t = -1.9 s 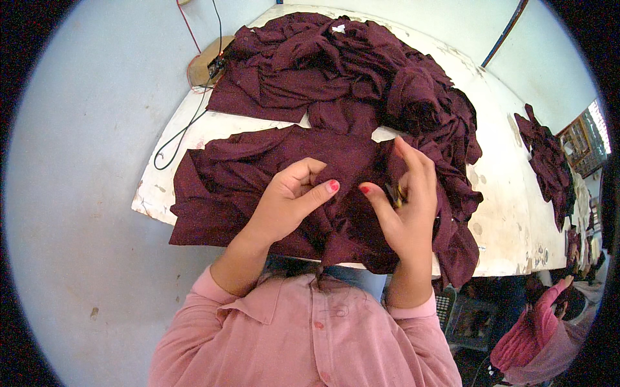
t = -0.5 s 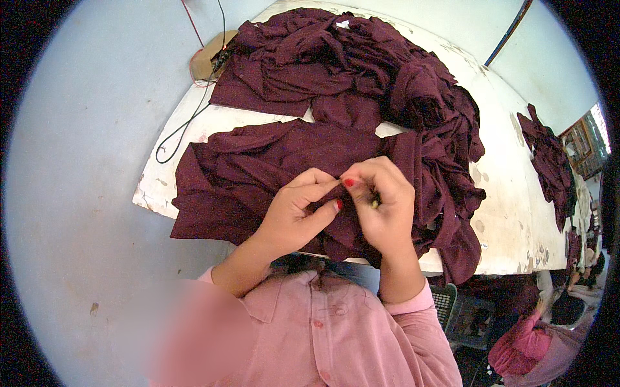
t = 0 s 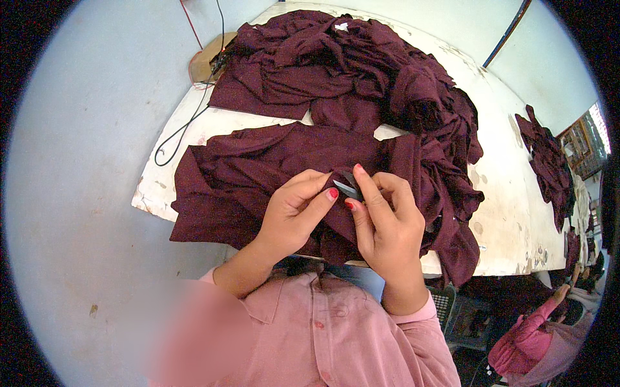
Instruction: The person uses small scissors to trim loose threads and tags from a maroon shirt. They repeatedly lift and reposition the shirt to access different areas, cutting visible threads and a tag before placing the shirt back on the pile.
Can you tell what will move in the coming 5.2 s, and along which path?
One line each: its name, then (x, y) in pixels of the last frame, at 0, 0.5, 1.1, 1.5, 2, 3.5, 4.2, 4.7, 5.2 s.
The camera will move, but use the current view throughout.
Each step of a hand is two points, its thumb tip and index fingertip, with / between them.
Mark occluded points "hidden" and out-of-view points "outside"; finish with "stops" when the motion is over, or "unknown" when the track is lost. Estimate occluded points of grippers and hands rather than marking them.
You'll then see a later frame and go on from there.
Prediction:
yellow-handled thread snips: (355, 193) (356, 186) (354, 191) (353, 192) (389, 184) (377, 215) (380, 196) (363, 241) (363, 232)
left hand: (334, 194)/(343, 179) (336, 196)/(346, 184) (332, 197)/(345, 188) (332, 198)/(344, 191) (329, 189)/(342, 177) (342, 208)/(350, 171) (338, 199)/(347, 183) (334, 189)/(334, 185) (337, 203)/(335, 202)
right hand: (357, 200)/(360, 169) (358, 194)/(357, 169) (359, 200)/(354, 175) (359, 200)/(355, 176) (381, 190)/(388, 165) (361, 210)/(370, 182) (355, 196)/(357, 194) (373, 213)/(331, 221) (367, 206)/(336, 219)

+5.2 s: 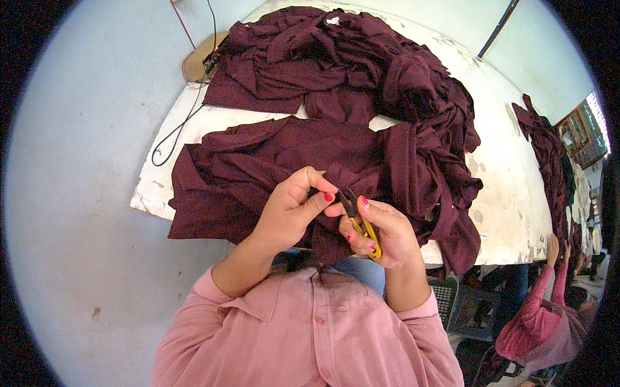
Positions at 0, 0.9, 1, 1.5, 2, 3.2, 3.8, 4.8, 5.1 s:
yellow-handled thread snips: (359, 223) (409, 176) (406, 175) (403, 176) (357, 182) (424, 169) (427, 174) (400, 196) (361, 205)
left hand: (332, 194)/(330, 193) (325, 176)/(305, 136) (339, 185)/(323, 146) (335, 175)/(341, 176) (334, 175)/(342, 173) (321, 177)/(295, 176) (318, 181)/(317, 158) (316, 180)/(327, 169) (324, 191)/(328, 188)
right hand: (363, 196)/(332, 211) (384, 173)/(374, 167) (384, 172)/(373, 166) (387, 173)/(374, 162) (357, 190)/(365, 158) (399, 159)/(408, 151) (420, 153)/(403, 144) (365, 176)/(390, 158) (338, 201)/(342, 180)

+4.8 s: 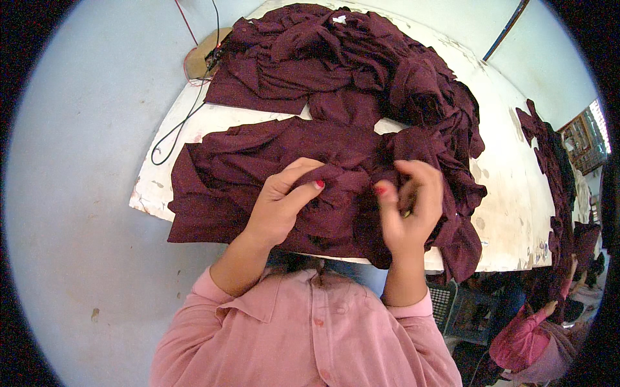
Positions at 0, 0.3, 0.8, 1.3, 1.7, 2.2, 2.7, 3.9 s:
yellow-handled thread snips: (405, 203) (365, 211) (368, 202) (360, 197) (356, 197) (351, 196) (372, 217) (353, 207)
left hand: (320, 185)/(332, 173) (329, 197)/(332, 193) (335, 197)/(336, 189) (336, 198)/(342, 186) (332, 200)/(322, 190) (334, 198)/(318, 179) (333, 200)/(330, 198) (336, 207)/(336, 204)
right hand: (370, 182)/(397, 165) (342, 207)/(347, 186) (357, 192)/(347, 189) (364, 204)/(365, 176) (359, 204)/(359, 177) (356, 204)/(355, 176) (346, 213)/(357, 193) (356, 214)/(351, 189)

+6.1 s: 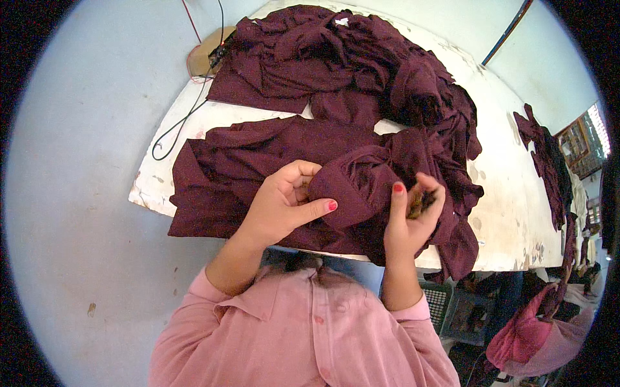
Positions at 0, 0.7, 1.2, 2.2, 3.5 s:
maroon shirt: (318, 186) (315, 179) (315, 179) (303, 180) (319, 179)
yellow-handled thread snips: (418, 203) (383, 207) (416, 190) (362, 189) (377, 199)
left hand: (335, 207)/(331, 175) (323, 173)/(331, 161) (297, 160)/(301, 149) (299, 168)/(301, 160) (309, 155)/(293, 137)
right hand: (390, 183)/(404, 173) (357, 203)/(358, 180) (394, 171)/(401, 169) (331, 181)/(332, 177) (356, 191)/(366, 162)

